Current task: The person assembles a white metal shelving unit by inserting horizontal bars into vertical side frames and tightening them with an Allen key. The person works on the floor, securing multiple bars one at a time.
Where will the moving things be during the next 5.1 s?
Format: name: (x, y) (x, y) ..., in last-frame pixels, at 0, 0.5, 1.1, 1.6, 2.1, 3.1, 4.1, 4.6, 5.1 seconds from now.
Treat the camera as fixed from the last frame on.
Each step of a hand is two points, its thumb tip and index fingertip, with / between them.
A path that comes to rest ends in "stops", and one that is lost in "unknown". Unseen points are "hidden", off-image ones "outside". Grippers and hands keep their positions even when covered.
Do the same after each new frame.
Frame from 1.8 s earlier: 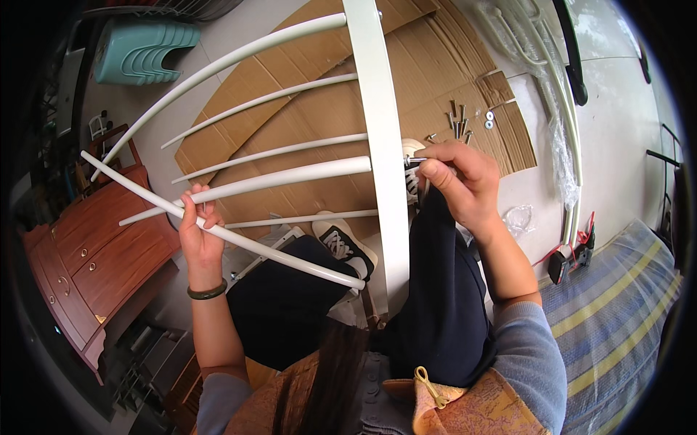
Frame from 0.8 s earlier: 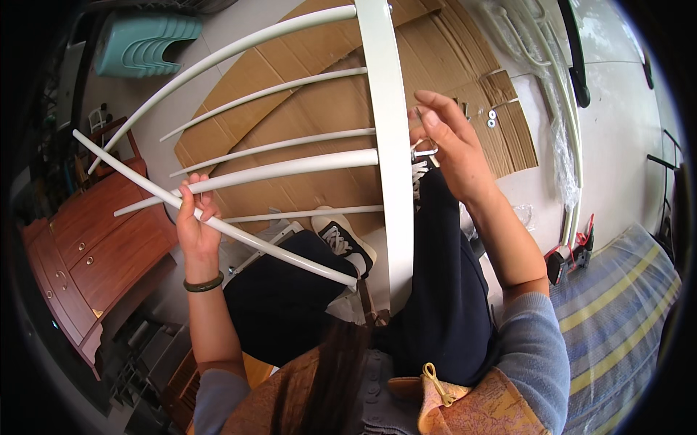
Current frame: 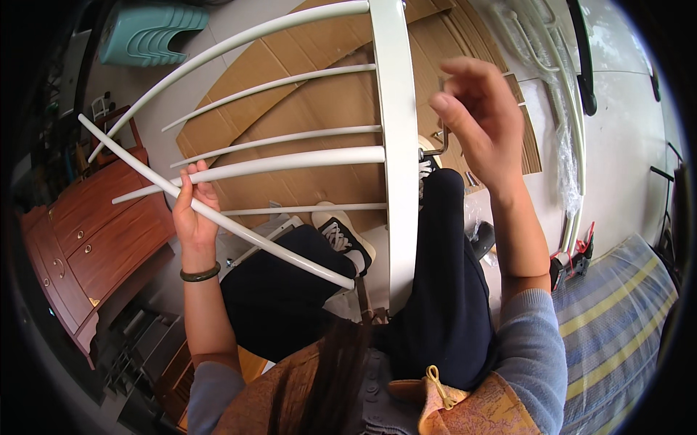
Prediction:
white metal bar: (211, 215) (222, 215) (225, 200) (223, 205) (220, 202) (219, 202) (203, 191) (206, 226) (246, 274)
Allen key: (445, 128) (437, 183) (431, 129) (433, 171) (438, 197) (439, 128) (455, 175) (449, 144) (507, 115)
metal bolt: (421, 153) (421, 153) (418, 157) (414, 171) (421, 162) (419, 155) (426, 149) hidden hidden
left hand: (184, 177)/(187, 168) (182, 175)/(184, 178) (176, 166)/(183, 182) (172, 171)/(181, 192) (170, 170)/(180, 190) (166, 171)/(177, 190) (172, 165)/(181, 180) (178, 208)/(182, 212) (215, 260)/(224, 265)
right hand: (440, 98)/(449, 76) (431, 221)/(432, 207) (431, 104)/(418, 98) (423, 179)/(432, 174) (442, 185)/(438, 161) (434, 165)/(434, 105) (447, 141)/(434, 168) (437, 111)/(432, 130) (499, 137)/(502, 134)

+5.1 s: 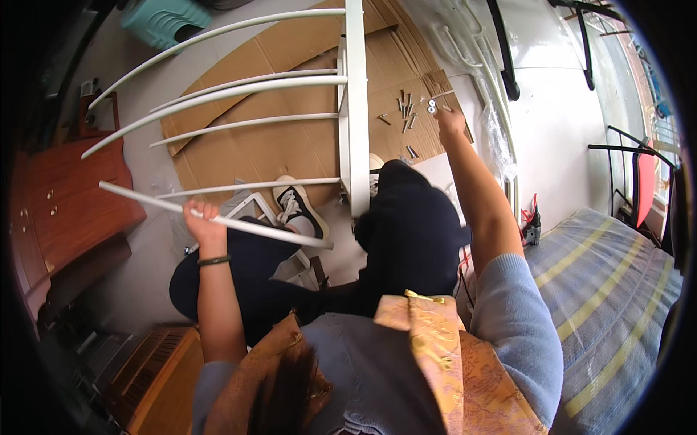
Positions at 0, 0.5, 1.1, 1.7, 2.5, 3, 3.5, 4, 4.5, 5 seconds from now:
white metal bar: (211, 219) (212, 215) (197, 197) (202, 200) (203, 209) (208, 207) (207, 205) (210, 204) (211, 198) (213, 195)
Allen key: (441, 96) (418, 126) hidden hidden hidden hidden hidden hidden hidden hidden
metal bolt: hidden hidden (482, 143) (390, 181) (387, 177) (401, 180) (402, 180) (396, 179) (394, 178) (388, 179)
left hand: (186, 200)/(193, 206) (182, 192)/(192, 188) (184, 196)/(186, 189) (193, 200)/(193, 198) (189, 209)/(190, 206) (197, 204)/(198, 202) (198, 202)/(200, 201) (199, 201)/(201, 199) (198, 197)/(200, 192) (198, 194)/(200, 188)
right hand: (436, 112)/(439, 112) (416, 127)/(421, 134) (471, 151)/(467, 131) (396, 188)/(395, 179) (382, 177)/(382, 189) (394, 177)/(395, 190) (394, 177)/(395, 191) (391, 178)/(393, 188) (388, 184)/(384, 177) (387, 174)/(384, 188)

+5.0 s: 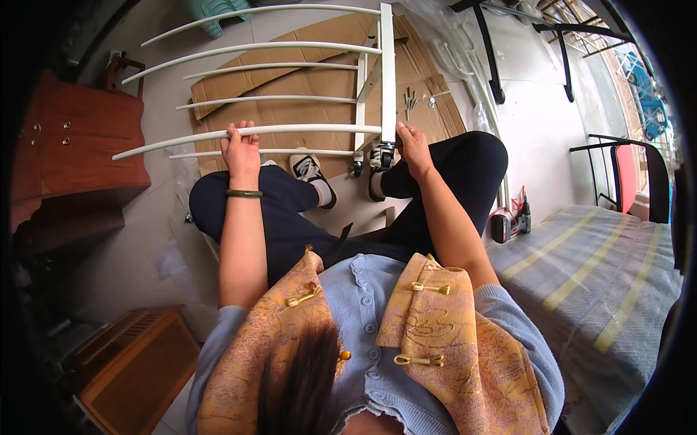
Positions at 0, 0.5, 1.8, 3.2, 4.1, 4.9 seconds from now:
Allen key: hidden hidden hidden (424, 133) (401, 130) (400, 131)
left hand: (232, 127)/(234, 124) (232, 127)/(234, 122) (222, 119)/(235, 118) stops

